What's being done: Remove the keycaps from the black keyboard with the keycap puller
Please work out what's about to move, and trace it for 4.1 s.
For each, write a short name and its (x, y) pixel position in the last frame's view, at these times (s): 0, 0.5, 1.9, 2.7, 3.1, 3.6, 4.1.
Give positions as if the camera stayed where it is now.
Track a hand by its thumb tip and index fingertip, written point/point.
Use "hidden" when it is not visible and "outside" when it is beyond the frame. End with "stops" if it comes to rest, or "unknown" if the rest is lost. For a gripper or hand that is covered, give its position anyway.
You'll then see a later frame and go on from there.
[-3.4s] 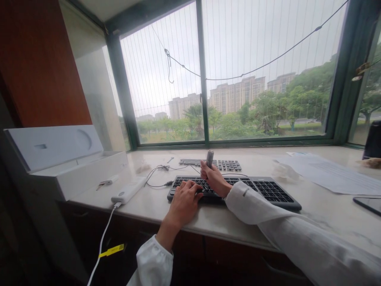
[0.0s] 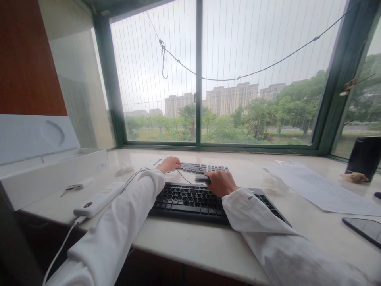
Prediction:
left hand: (181, 168)/(180, 167) (182, 170)/(181, 169) (182, 167)/(185, 169) (185, 166)/(191, 168) (176, 166)/(181, 169) (177, 165)/(183, 166) (177, 198)/(182, 193)

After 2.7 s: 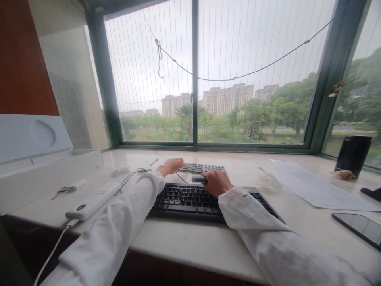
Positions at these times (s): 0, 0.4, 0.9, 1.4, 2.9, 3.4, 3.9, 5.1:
gray keycap puller with brush end: (201, 180) (201, 180) (201, 179) (201, 179) hidden (186, 173) hidden (184, 172)
left hand: (181, 166)/(188, 168) (173, 166)/(178, 169) (173, 165)/(180, 166) (173, 198)/(179, 192) (173, 205)/(177, 201) stops

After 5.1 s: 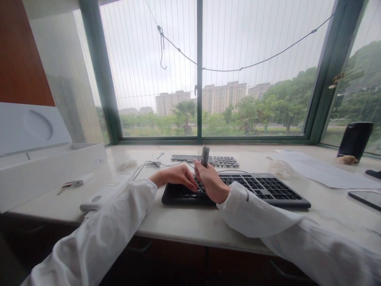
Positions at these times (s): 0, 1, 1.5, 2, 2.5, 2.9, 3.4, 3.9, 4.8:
gray keycap puller with brush end: (205, 158) (200, 160) (196, 163) (195, 165) (194, 166) (190, 172) (198, 164) stops
left hand: (195, 191)/(197, 188) (194, 191)/(197, 184) stops
right hand: (193, 158)/(198, 170) (188, 161)/(192, 175) (186, 164)/(188, 177) (185, 165)/(188, 176) (185, 165)/(188, 177) (182, 170)/(185, 177) (200, 165)/(200, 163) (199, 167)/(194, 163) (201, 165)/(196, 161)

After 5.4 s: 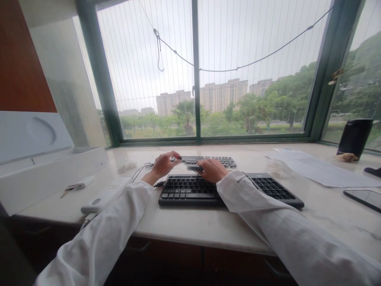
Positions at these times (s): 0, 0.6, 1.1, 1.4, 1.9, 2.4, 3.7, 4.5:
small black keycap: (178, 160) (176, 161) (173, 164) (172, 163) (187, 160) hidden hidden hidden
left hand: (180, 160)/(180, 158) (176, 164)/(177, 164) (175, 163)/(175, 165) (173, 164)/(172, 164) (186, 162)/(187, 159) (185, 162)/(189, 162) (180, 165)/(189, 163) (178, 166)/(189, 163)
right hand: (198, 170)/(201, 170) (201, 174)/(200, 176) (200, 175)/(200, 176) (200, 175)/(200, 176) (198, 166)/(195, 164) stops

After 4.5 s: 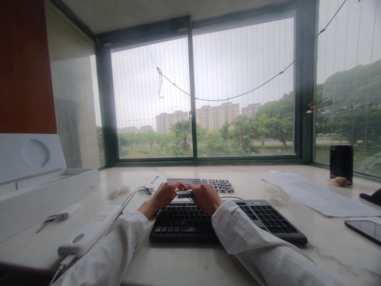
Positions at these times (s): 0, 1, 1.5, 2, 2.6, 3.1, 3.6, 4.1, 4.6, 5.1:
gray keycap puller with brush end: (186, 194) (186, 196) (186, 194) (186, 194) (187, 193) (188, 196) (188, 199) (190, 204) stops
small black keycap: hidden hidden hidden hidden hidden (179, 185) (178, 184) (171, 182) (179, 181) (180, 183)
left hand: (174, 191)/(185, 188) (179, 191)/(185, 189) (177, 191)/(185, 189) (174, 191)/(184, 188) (175, 190)/(185, 188) (179, 187)/(179, 184) (178, 186)/(179, 183) (173, 183)/(174, 181) (179, 183)/(180, 183) (180, 185)/(181, 184)
right hand: (193, 193)/(191, 192) (193, 194)/(190, 192) (192, 193)/(191, 193) (193, 193)/(190, 191) (193, 190)/(190, 188) (195, 197)/(193, 194) (197, 198)/(196, 198) (197, 203)/(195, 201) (200, 204)/(198, 201) (200, 204)/(198, 202)

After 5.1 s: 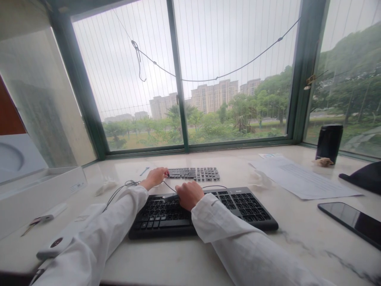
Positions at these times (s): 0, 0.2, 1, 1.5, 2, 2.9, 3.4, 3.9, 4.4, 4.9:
gray keycap puller with brush end: (174, 199) (174, 199) (173, 196) (174, 186) (175, 183) (165, 186) (165, 187) (155, 197) (152, 201) (151, 203)
left hand: (167, 176)/(168, 175) (167, 176)/(168, 175) (167, 174)/(167, 175) (160, 212)/(159, 215) (162, 227)/(163, 214) (161, 226)/(163, 218) (161, 226)/(163, 218) (156, 223)/(161, 219) stops
right hand: (182, 197)/(181, 194) (181, 197)/(180, 194) (181, 194)/(181, 192) (180, 188)/(181, 187) (171, 184)/(174, 189) (152, 190)/(156, 199) (151, 190)/(157, 198) (141, 204)/(149, 210) (139, 209)/(148, 214) (139, 211)/(148, 214)

